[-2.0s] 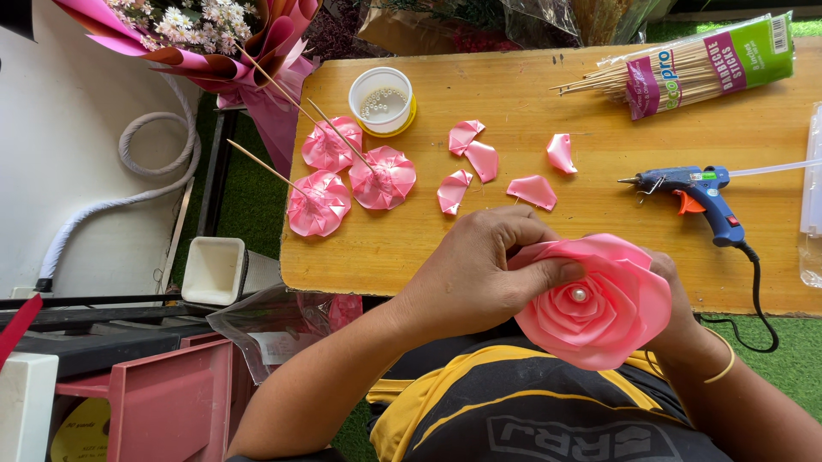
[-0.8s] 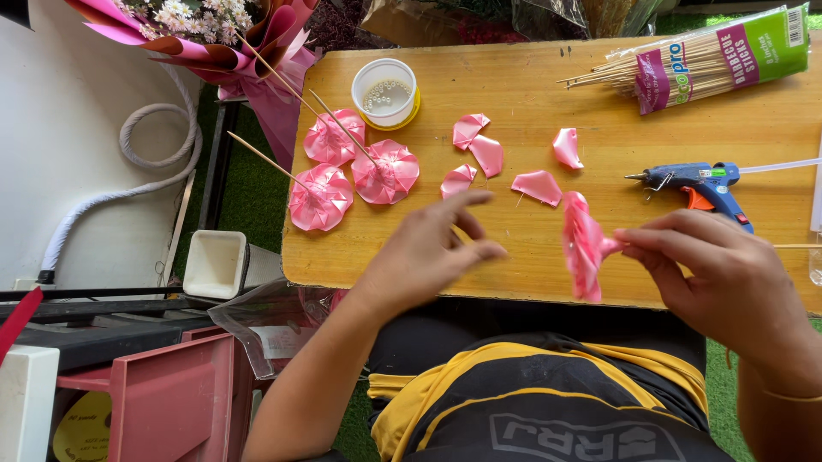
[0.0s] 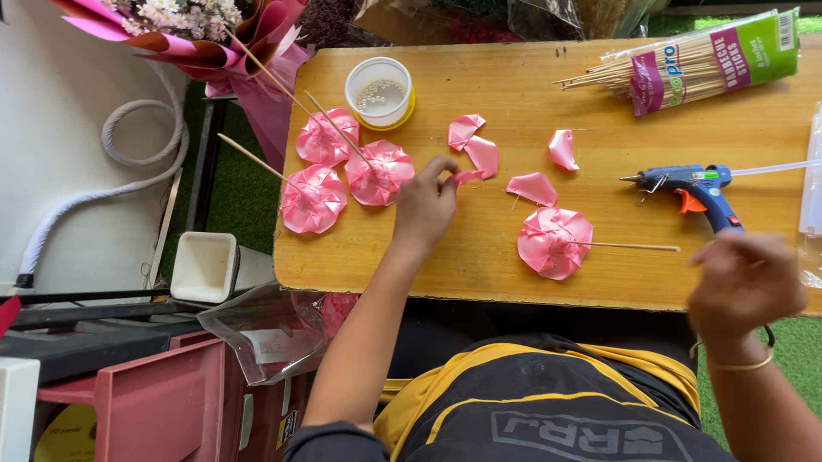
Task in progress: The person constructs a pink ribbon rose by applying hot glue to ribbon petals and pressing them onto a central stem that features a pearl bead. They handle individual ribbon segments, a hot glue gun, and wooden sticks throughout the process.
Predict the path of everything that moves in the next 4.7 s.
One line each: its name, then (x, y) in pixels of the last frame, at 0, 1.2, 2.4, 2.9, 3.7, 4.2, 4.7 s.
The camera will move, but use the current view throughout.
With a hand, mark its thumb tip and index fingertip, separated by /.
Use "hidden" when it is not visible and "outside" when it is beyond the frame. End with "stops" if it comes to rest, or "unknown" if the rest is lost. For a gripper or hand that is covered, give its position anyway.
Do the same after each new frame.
pink ribbon rose with pearl on a stick: (555, 243) (555, 243) (555, 243) (555, 243) (555, 243) (555, 243) (569, 232)
blue hot glue gun: (695, 186) (730, 274) (721, 272) (706, 219) (691, 169) (699, 180) (699, 180)
pink ribbon petal: (465, 177) (542, 258) (551, 280) (549, 302) (478, 274) (460, 256) (460, 261)
left hand: (453, 180)/(459, 179) (532, 283)/(542, 235) (538, 305)/(554, 254) (536, 326)/(556, 283) (475, 269)/(476, 251) (458, 260)/(459, 236) (456, 262)/(458, 242)
right hand: (716, 234)/(708, 247) (718, 295)/(777, 228) (725, 275)/(767, 234) unknown

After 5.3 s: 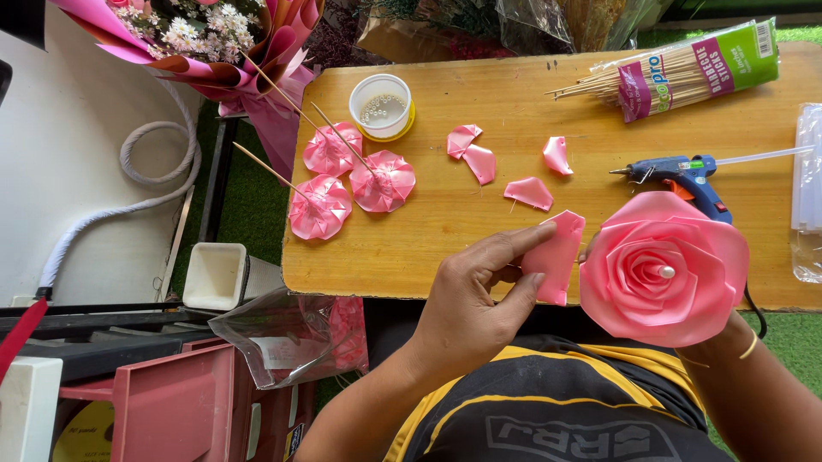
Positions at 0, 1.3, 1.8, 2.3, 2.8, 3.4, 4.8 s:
pink ribbon rose with pearl on a stick: (664, 269) (643, 269) (636, 271) (631, 274) (618, 289) (606, 295) (612, 261)
left hand: (537, 278)/(554, 226) (554, 284)/(578, 216) (558, 295)/(582, 221) (561, 297)/(568, 214) (598, 281)/(605, 268) (589, 264)/(568, 282) (547, 282)/(542, 226)
right hand: (611, 218)/(624, 239) (570, 284)/(579, 211) (570, 279)/(606, 212) (576, 257)/(564, 206) (579, 269)/(554, 265) (579, 273)/(551, 272) (603, 234)/(551, 222)

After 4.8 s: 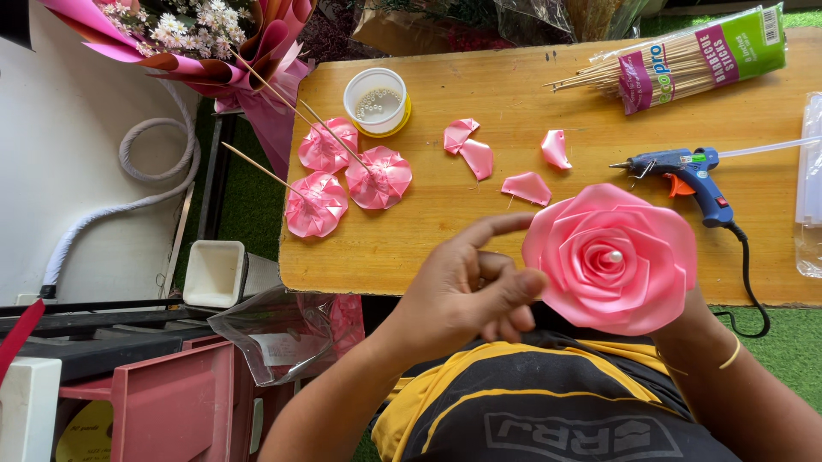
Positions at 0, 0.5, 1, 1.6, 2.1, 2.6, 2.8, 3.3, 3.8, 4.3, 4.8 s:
pink ribbon rose with pearl on a stick: (610, 259) (569, 237) (594, 232) (564, 239) (567, 259) (484, 242) (493, 248) stops
blue hot glue gun: (683, 171) (683, 171) (683, 171) (683, 171) (683, 171) (683, 171) (683, 171) (684, 170) (695, 162) (631, 179) (614, 181)
pink ribbon petal: (527, 187) (527, 187) (527, 187) (527, 187) (527, 187) (527, 187) (527, 187) (527, 187) (548, 160) (531, 159) (523, 160)
left hand: (541, 282)/(539, 223) (544, 259)/(531, 211) (507, 254)/(502, 209) (511, 252)/(514, 256) (521, 264)/(517, 271) (470, 293)/(474, 292) (485, 254)/(467, 278) (524, 186)/(529, 163) (534, 183)/(537, 154) (523, 180)/(531, 163) (523, 180)/(531, 167)
right hand: (602, 232)/(549, 219) (551, 206)/(513, 176) (565, 231)/(556, 191) (583, 257)/(597, 213) (604, 280)/(599, 268) (630, 225)/(626, 210) (602, 209)/(599, 196) (695, 205)/(723, 190) (661, 215)/(688, 198) (624, 209)/(656, 221) (616, 213)/(642, 220)

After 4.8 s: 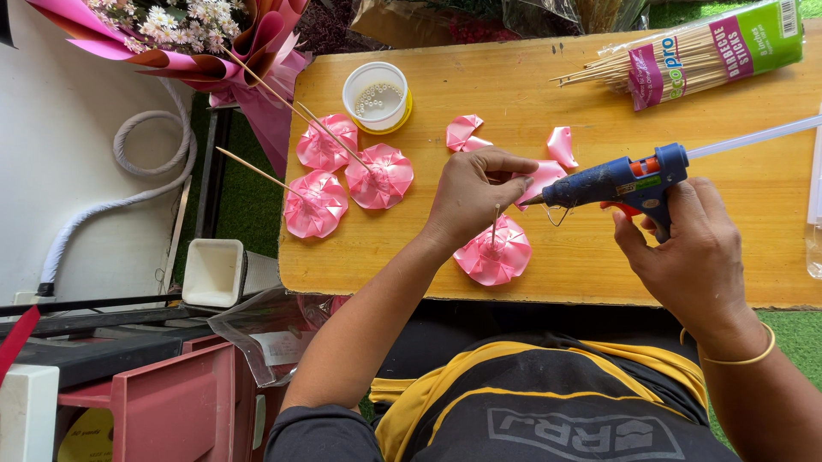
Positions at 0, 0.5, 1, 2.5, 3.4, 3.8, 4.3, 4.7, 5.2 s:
pink ribbon rose with pearl on a stick: (493, 250) (493, 250) (493, 250) (493, 250) (494, 238) (512, 255) (538, 255) (527, 251) (530, 255)
blue hot glue gun: (625, 184) (648, 168) (668, 157) (699, 180) stops
pink ribbon petal: (541, 180) (531, 184) (534, 183) (570, 129) (683, 228) (676, 234) (670, 228) (622, 244) (583, 257)
left hand: (529, 180)/(538, 166) (528, 181)/(533, 167) (520, 177)/(526, 164) (491, 172)/(498, 162) (466, 223)/(472, 215) (473, 231)/(498, 227) (535, 257)/(531, 247) (519, 260)/(508, 241) (524, 268)/(510, 235)
right hand: (625, 214)/(653, 222) (651, 203)/(673, 212) (651, 197)/(685, 200) (573, 155)/(568, 140) (705, 252)/(695, 252) (697, 252)/(688, 246) (668, 249)/(657, 240) (625, 261)/(619, 261) (589, 286)/(580, 269)

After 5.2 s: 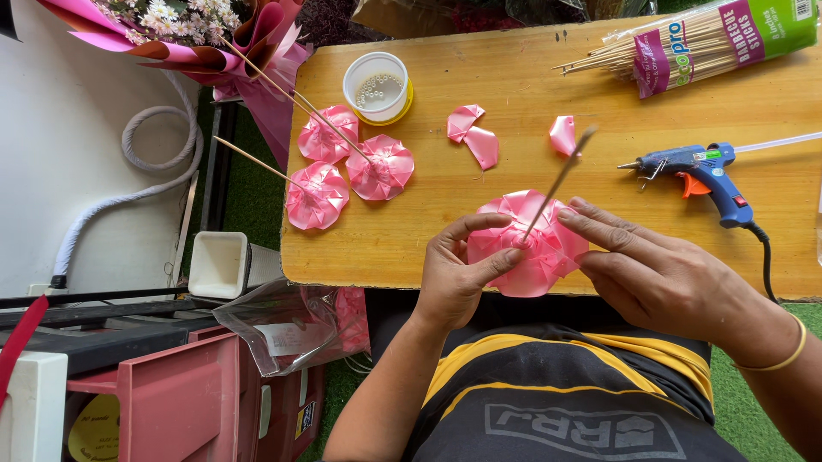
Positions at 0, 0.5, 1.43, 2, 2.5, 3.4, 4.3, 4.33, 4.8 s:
pink ribbon rose with pearl on a stick: (527, 243) (521, 241) (528, 239) (526, 240) (531, 239) (524, 235) (499, 209) (499, 203) (580, 163)
left hand: (521, 256)/(508, 223) (521, 253)/(508, 226) (527, 252)/(517, 225) (518, 248)/(509, 219) (524, 252)/(514, 221) (516, 240)/(514, 205) (505, 229)/(482, 192) (505, 225)/(482, 187) (502, 235)/(472, 163)
right hand: (586, 272)/(577, 255) (573, 267)/(573, 263) (553, 253)/(548, 221) (548, 251)/(541, 218) (550, 250)/(541, 207) (528, 215)/(534, 181) (567, 226)/(549, 214) (566, 222)/(539, 225) (560, 204)/(584, 224)

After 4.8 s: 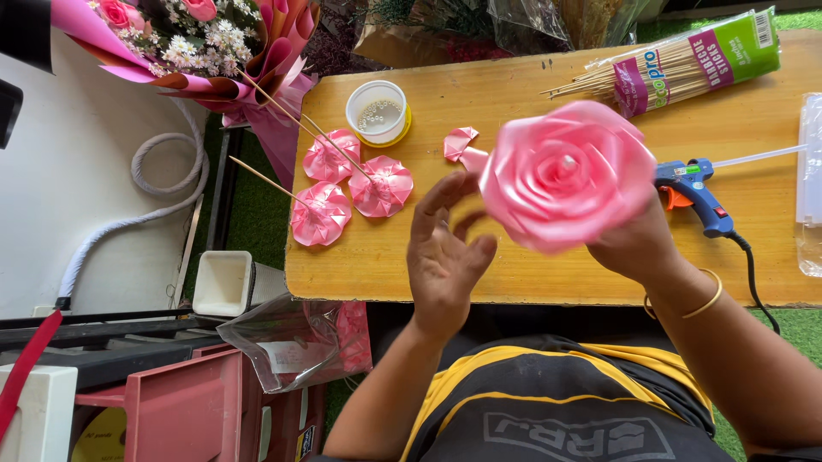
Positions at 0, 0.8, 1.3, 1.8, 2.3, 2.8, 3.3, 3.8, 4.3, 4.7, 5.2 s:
pink ribbon rose with pearl on a stick: (566, 176) (573, 175) (527, 176) (528, 199) (525, 207) (531, 210) (529, 213) (523, 212) (525, 217) (525, 220) (540, 206)
left hand: (495, 237)/(466, 174) (527, 223)/(506, 169) (524, 188)/(509, 163) (532, 195)/(519, 186) (523, 205)/(511, 167) (514, 198)/(519, 169) (522, 197)/(518, 188) (518, 230)/(500, 176) (525, 228)/(519, 196) (528, 223)/(525, 200) (505, 227)/(503, 182)
right hand: (550, 214)/(573, 232) (539, 218)/(536, 204) (560, 223)/(543, 228) (542, 230)/(551, 197) (543, 218)/(542, 214) (544, 217)/(545, 219) (543, 220)/(543, 225) (544, 215)/(545, 218) (547, 222)/(551, 225) (546, 228)/(547, 234) (557, 232)/(551, 237)

